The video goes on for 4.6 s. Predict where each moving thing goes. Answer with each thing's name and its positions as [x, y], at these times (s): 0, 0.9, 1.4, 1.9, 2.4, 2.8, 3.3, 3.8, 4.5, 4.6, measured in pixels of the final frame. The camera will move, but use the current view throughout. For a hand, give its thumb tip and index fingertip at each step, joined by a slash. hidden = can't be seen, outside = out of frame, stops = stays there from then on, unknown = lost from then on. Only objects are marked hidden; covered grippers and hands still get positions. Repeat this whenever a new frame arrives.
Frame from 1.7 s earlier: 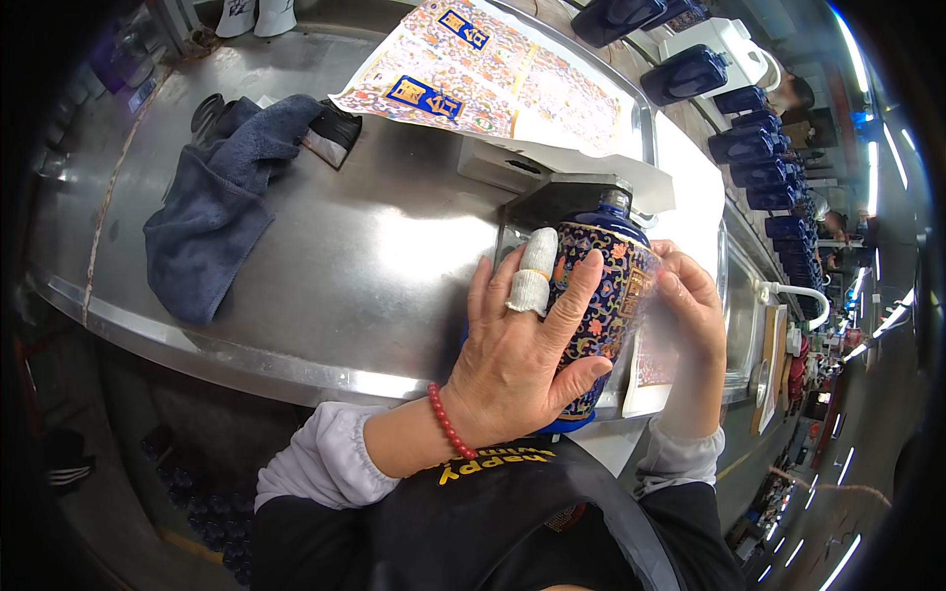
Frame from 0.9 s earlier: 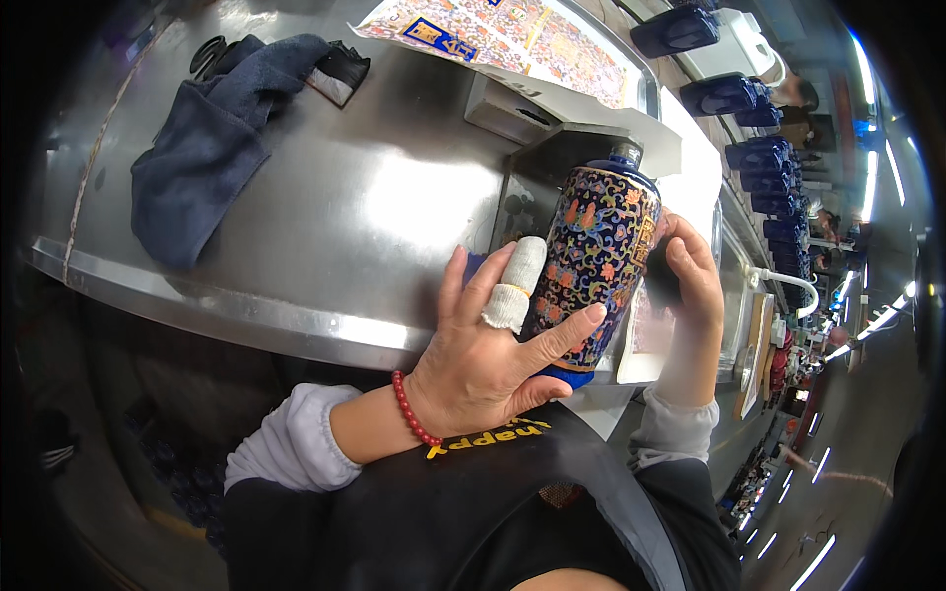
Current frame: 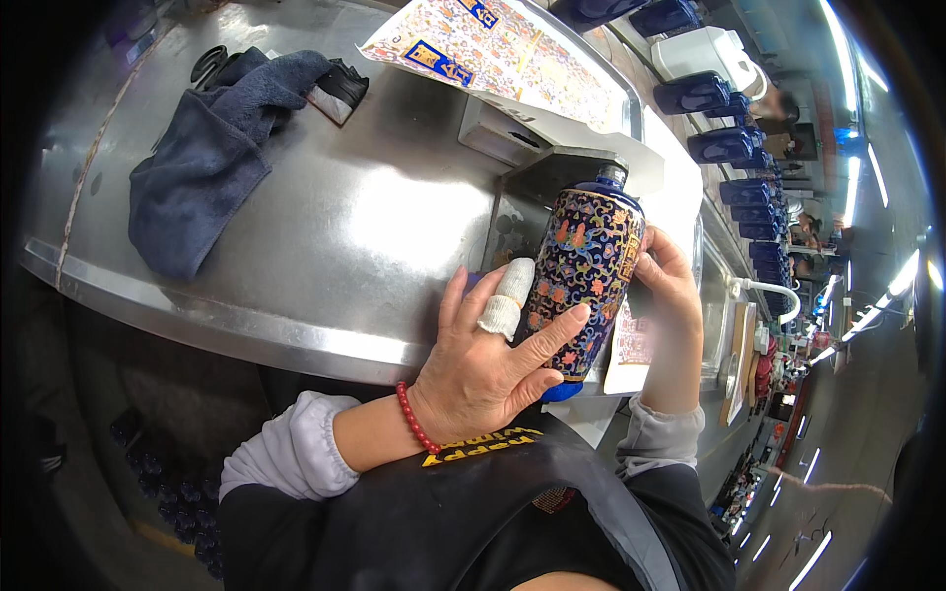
blue ceramic bottle with floral decal: [587, 281] [546, 279] [549, 279] [550, 280] [551, 277] [553, 275] [560, 268] stops
left hand: [566, 380]/[581, 312] [520, 388]/[537, 310] [524, 386]/[549, 310] [519, 401]/[555, 349] [505, 405]/[542, 355] [512, 416]/[535, 355] [510, 416]/[543, 369] [512, 428]/[535, 371] [509, 419]/[545, 378] [519, 419]/[549, 367]
right hand: [634, 253]/[632, 248] [603, 264]/[586, 230] [604, 264]/[588, 230] [606, 260]/[594, 233] [608, 255]/[597, 235] [609, 254]/[599, 236] [613, 251]/[600, 235] [618, 249]/[607, 235] stops

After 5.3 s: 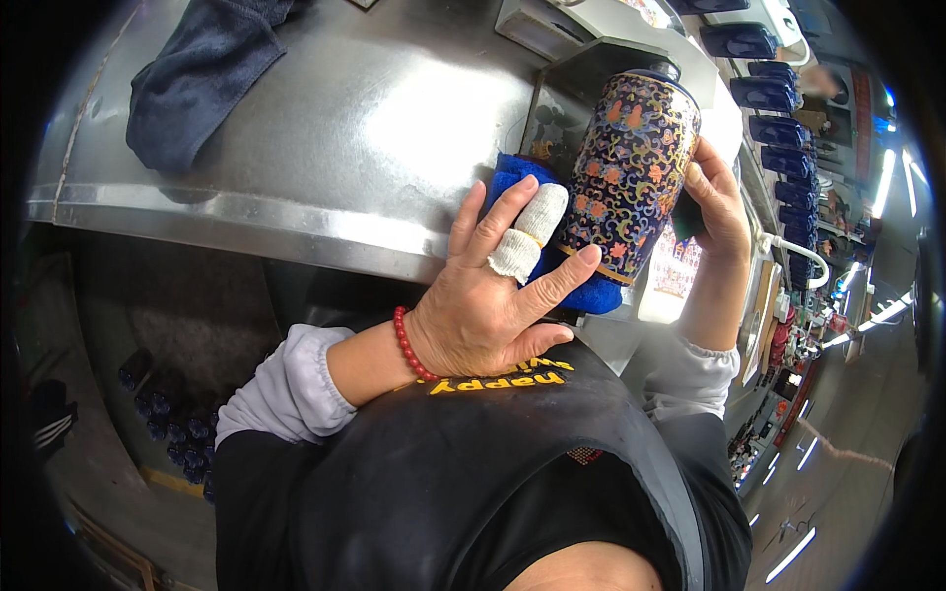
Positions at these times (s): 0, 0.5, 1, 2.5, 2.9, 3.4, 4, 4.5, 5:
blue ceramic bottle with floral decal: [631, 174] [632, 173] [620, 173] [627, 180] [611, 171] [620, 176] [619, 174] [620, 177] [627, 180]
green squeegee card: [687, 216] [687, 216] [683, 180] hidden hidden hidden hidden [667, 220] [605, 270]
right hand: [683, 161]/[666, 144] [686, 163]/[671, 149] [663, 169]/[652, 135] [605, 275]/[660, 156] [592, 272]/[652, 150] [589, 267]/[655, 149] [708, 102]/[720, 89] [681, 204]/[677, 189] [593, 299]/[610, 292]

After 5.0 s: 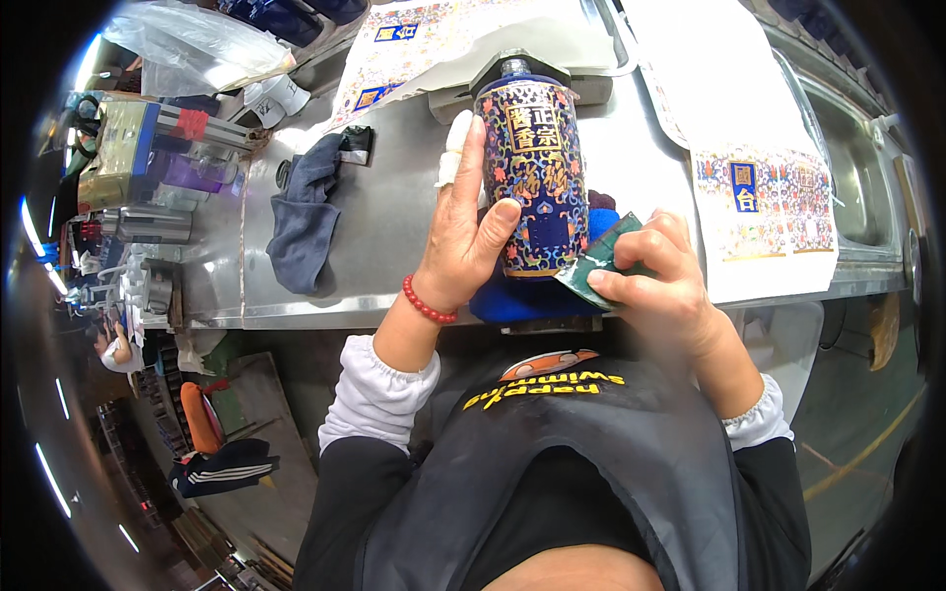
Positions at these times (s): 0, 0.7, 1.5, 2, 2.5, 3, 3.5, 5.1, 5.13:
green squeegee card: [600, 263] [624, 128] hidden hidden hidden hidden hidden hidden hidden
left hand: [521, 205]/[474, 119] [553, 292]/[476, 169] [536, 208]/[487, 104] [567, 295]/[526, 163] [562, 296]/[521, 190] [568, 318]/[548, 223] [557, 322]/[514, 198] unknown
right hand: [613, 297]/[603, 282] [614, 93]/[613, 98] [589, 152]/[543, 96] [630, 153]/[597, 92] [585, 276]/[574, 210] [581, 271]/[571, 208] [584, 277]/[570, 209] [567, 238]/[559, 161] [568, 237]/[559, 161]

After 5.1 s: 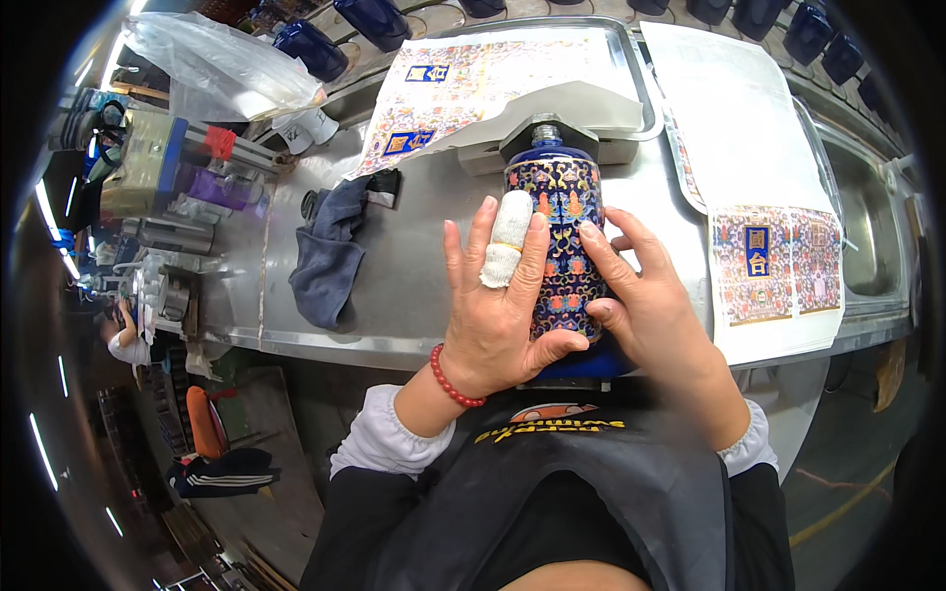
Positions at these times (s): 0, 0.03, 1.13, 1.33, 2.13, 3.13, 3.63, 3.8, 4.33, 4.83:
right hand: [584, 305]/[582, 231] [585, 304]/[582, 231] [587, 266]/[582, 189] [588, 258]/[580, 178] [583, 247]/[577, 170] [578, 244]/[572, 169] [571, 251]/[567, 175] [572, 254]/[572, 171] [573, 269]/[582, 180] [569, 261]/[581, 174]

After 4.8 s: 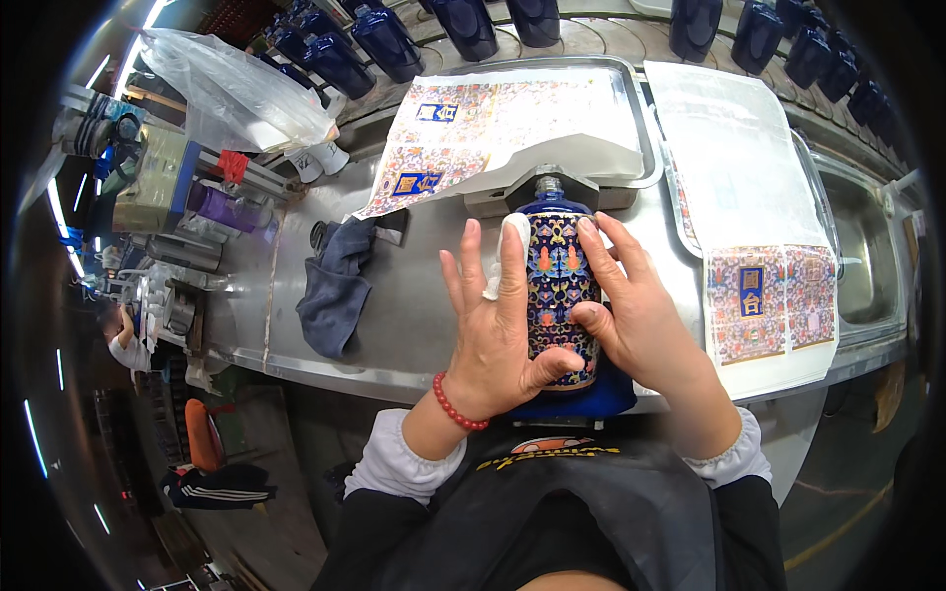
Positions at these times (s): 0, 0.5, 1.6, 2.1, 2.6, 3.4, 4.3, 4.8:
green squeegee card: hidden hidden [645, 235] [649, 207] [668, 191] [645, 189] hidden hidden
left hand: [586, 372]/[499, 225] [590, 364]/[515, 223] [573, 314]/[543, 216] [531, 219]/[540, 206] [548, 222]/[551, 212] [545, 216]/[549, 206] [544, 261]/[537, 217] [566, 292]/[541, 207]
right hand: [566, 308]/[581, 224] [568, 293]/[569, 217] [633, 245]/[635, 201] [640, 201]/[632, 178] [652, 180]/[642, 157] [626, 172]/[614, 152] [646, 216]/[599, 177] [620, 290]/[579, 214]

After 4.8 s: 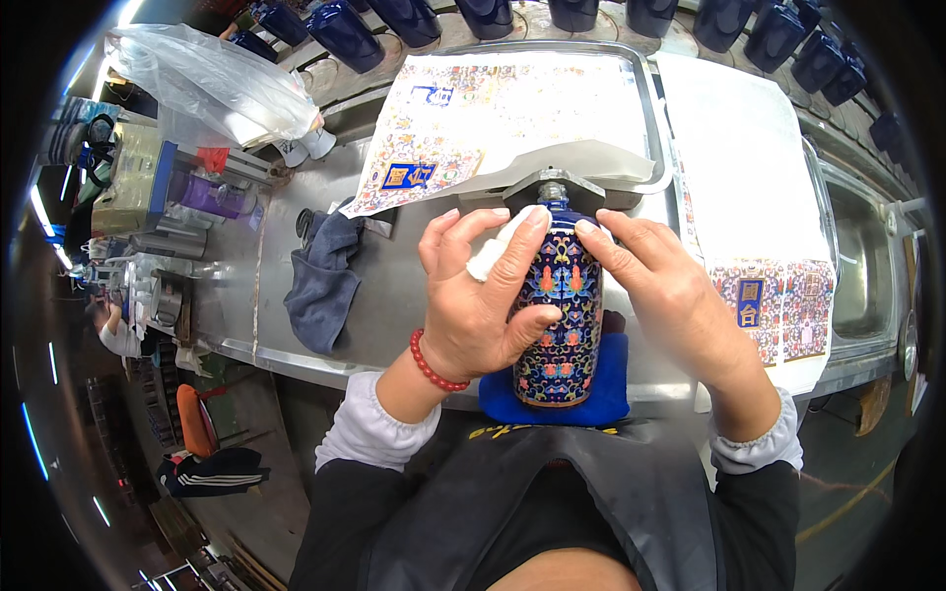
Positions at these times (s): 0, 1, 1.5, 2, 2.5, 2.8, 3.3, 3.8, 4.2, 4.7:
green squeegee card: hidden [636, 244] [631, 238] [625, 206] [617, 201] [631, 204] [627, 225] [646, 234] hidden hidden
left hand: [568, 313]/[546, 221] [531, 233]/[552, 226] [532, 235]/[544, 226] [540, 234]/[541, 220] [539, 237]/[541, 220] [544, 233]/[540, 216] [548, 229]/[540, 211] [539, 234]/[532, 200] [602, 340]/[569, 226] [592, 388]/[548, 252]
right hand: [620, 302]/[585, 227] [638, 230]/[629, 195] [625, 222]/[620, 192] [601, 201]/[587, 177] [592, 203]/[569, 183] [601, 201]/[586, 179] [609, 205]/[598, 185] [658, 258]/[640, 213] [618, 308]/[596, 252] [616, 319]/[598, 257]

